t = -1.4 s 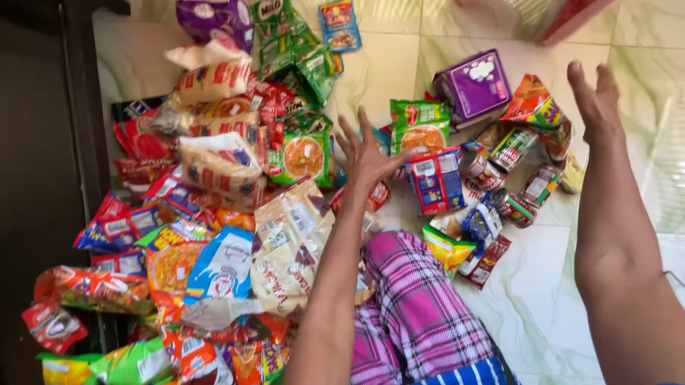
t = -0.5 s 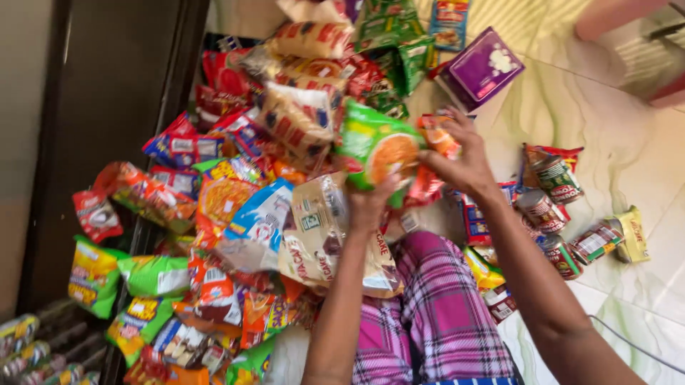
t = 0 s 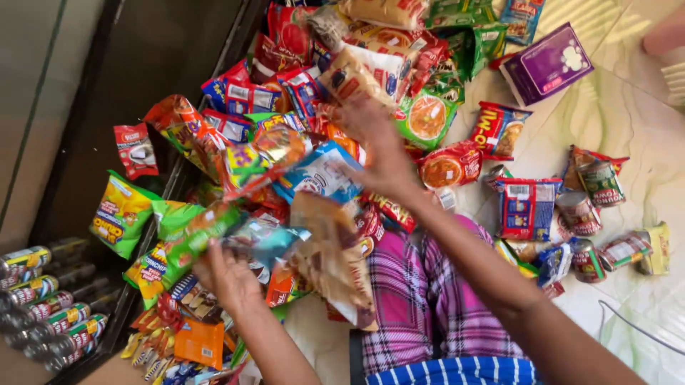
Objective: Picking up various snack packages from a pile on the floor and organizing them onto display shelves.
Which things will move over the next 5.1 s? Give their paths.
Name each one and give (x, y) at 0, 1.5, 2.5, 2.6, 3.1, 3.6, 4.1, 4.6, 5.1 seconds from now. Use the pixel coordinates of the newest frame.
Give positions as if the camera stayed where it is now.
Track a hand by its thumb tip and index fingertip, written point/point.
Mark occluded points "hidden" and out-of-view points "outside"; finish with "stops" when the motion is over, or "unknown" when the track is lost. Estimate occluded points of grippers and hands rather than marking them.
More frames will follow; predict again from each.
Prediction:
green instant noodle packet: (199, 237) hidden (173, 239) stops
orange snack bag with colorful lettering: (260, 161) (243, 157) (288, 146) stops
boxy purple pack with white flower: (547, 65) (547, 65) (547, 65) (547, 65) (527, 112) (284, 162) (179, 297) (191, 275) (191, 275)
large beige Lava Cake bag: (330, 257) (283, 321) (336, 279) stops
clear pack with blue and yellow label: (262, 237) (226, 244) (214, 216) stops
tan sugar packet with red label: (353, 83) (353, 83) (353, 83) (353, 83) (353, 83) (353, 83) (353, 83) (340, 80) (326, 77)
left hand: (215, 241)/(200, 241) (230, 274)/(207, 262) (449, 184)/(443, 140) (494, 158)/(466, 110) (540, 131)/(501, 97) (315, 233)/(243, 237) (191, 326)/(153, 356) (300, 218)/(269, 194) (335, 96)/(318, 94)
right hand: (333, 167)/(344, 111) (200, 221)/(206, 194) (512, 159)/(514, 142) (570, 104)/(603, 82) (546, 117)/(555, 104) (314, 185)/(303, 144) (189, 330)/(151, 298) (263, 134)/(245, 104) (332, 77)/(332, 57)

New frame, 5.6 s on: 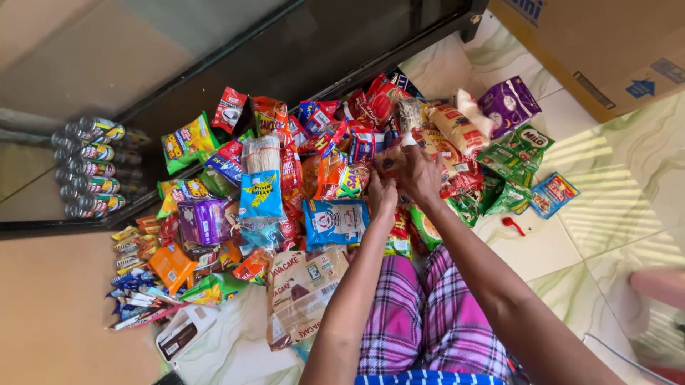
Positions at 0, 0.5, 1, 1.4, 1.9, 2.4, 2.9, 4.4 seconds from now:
tan sugar packet with red label: (394, 161) (407, 129) outside hidden hidden outside outside outside
left hand: (392, 177)/(373, 165) (401, 133)/(391, 137) outside outside unknown
right hand: (398, 165)/(406, 148) (416, 114)/(416, 112) outside unknown

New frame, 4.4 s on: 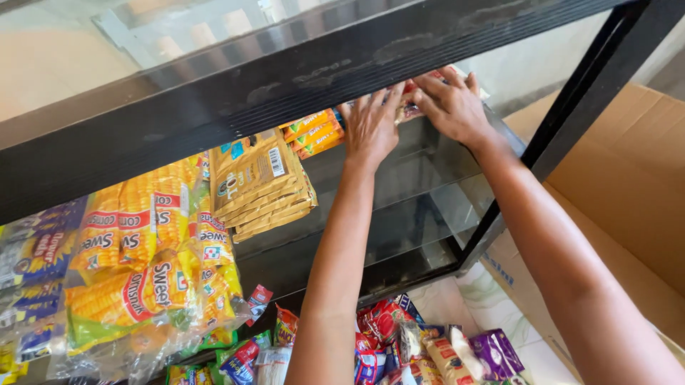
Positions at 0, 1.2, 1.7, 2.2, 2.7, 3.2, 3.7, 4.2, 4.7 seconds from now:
tan sugar packet with red label: (412, 98) (388, 101) (391, 110) (387, 101) (390, 97) (387, 80) (413, 89) stops
left hand: (391, 120)/(400, 77) (399, 123)/(370, 80) (370, 118)/(363, 88) (383, 110)/(368, 77) (388, 106)/(375, 85) (407, 109)/(391, 82) (418, 152)/(403, 118) (427, 241)/(421, 204) (403, 377)/(406, 341)
right hand: (415, 98)/(414, 79) (395, 80)/(400, 66) (398, 93)/(404, 88) (394, 94)/(395, 73) (393, 93)/(392, 71) (410, 98)/(412, 71) (420, 124)/(420, 99) (433, 237)/(429, 203) (426, 360)/(414, 331)

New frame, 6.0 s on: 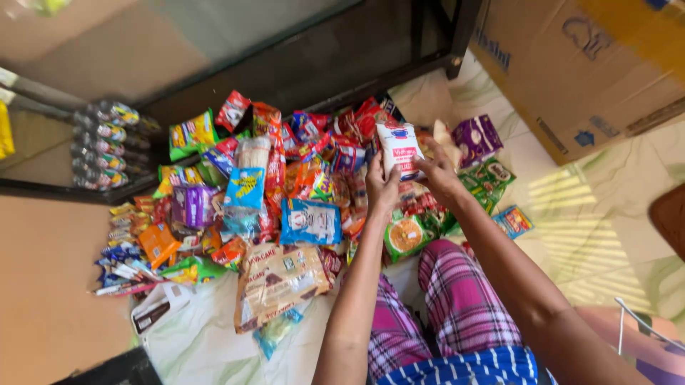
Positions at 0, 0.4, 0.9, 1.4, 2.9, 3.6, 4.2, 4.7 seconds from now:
white sugar packet with red label: (400, 150) (437, 25) outside outside outside outside outside outside
left hand: (400, 164)/(388, 148) (424, 51)/(390, 7) outside outside outside outside outside outside
right hand: (414, 157)/(416, 145) (446, 50)/(460, 1) outside outside outside outside outside outside

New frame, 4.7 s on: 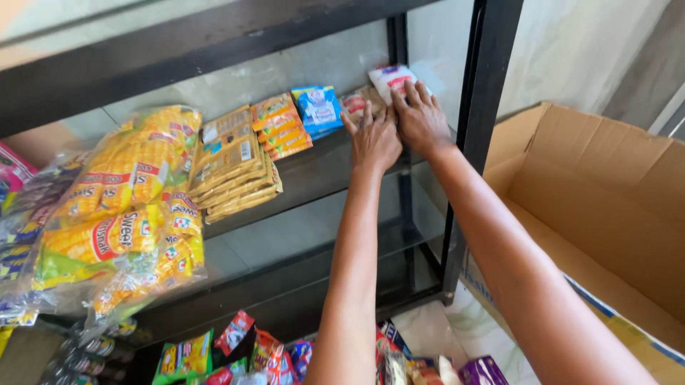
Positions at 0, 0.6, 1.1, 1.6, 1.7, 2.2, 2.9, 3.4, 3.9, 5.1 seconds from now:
white sugar packet with red label: (394, 84) (395, 89) hidden hidden hidden hidden hidden (424, 79) stops
tan sugar packet with red label: outside outside outside outside outside (419, 373) (422, 368) (422, 322) (387, 93) (373, 76)
left hand: (391, 127)/(390, 100) (390, 129)/(393, 110) (391, 167)/(381, 139) (384, 300)/(389, 276) (385, 333)/(389, 304) outside outside/(414, 378) (434, 361)/(408, 318) (391, 144)/(368, 79) (371, 82)/(359, 36)
right hand: (395, 114)/(392, 89) (398, 119)/(393, 103) (393, 147)/(393, 139) (409, 275)/(407, 273) (416, 307)/(415, 308) outside/(427, 375) outside/(438, 365) (446, 346)/(439, 317) (421, 136)/(414, 80) (374, 64)/(375, 41)

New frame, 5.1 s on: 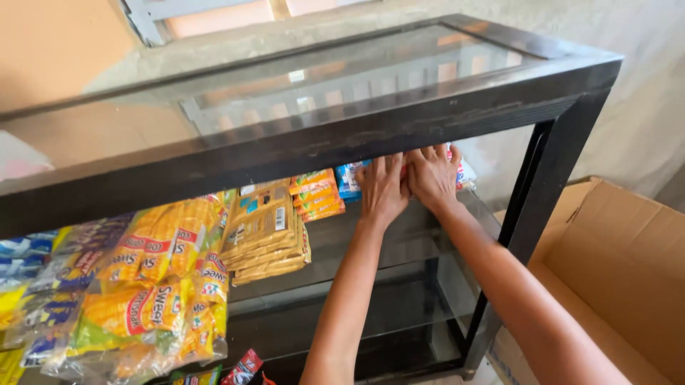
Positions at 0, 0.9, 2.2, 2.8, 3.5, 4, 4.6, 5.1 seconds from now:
left hand: (406, 178)/(397, 143) (402, 184)/(395, 149) (395, 370)/(387, 347) outside outside outside outside outside

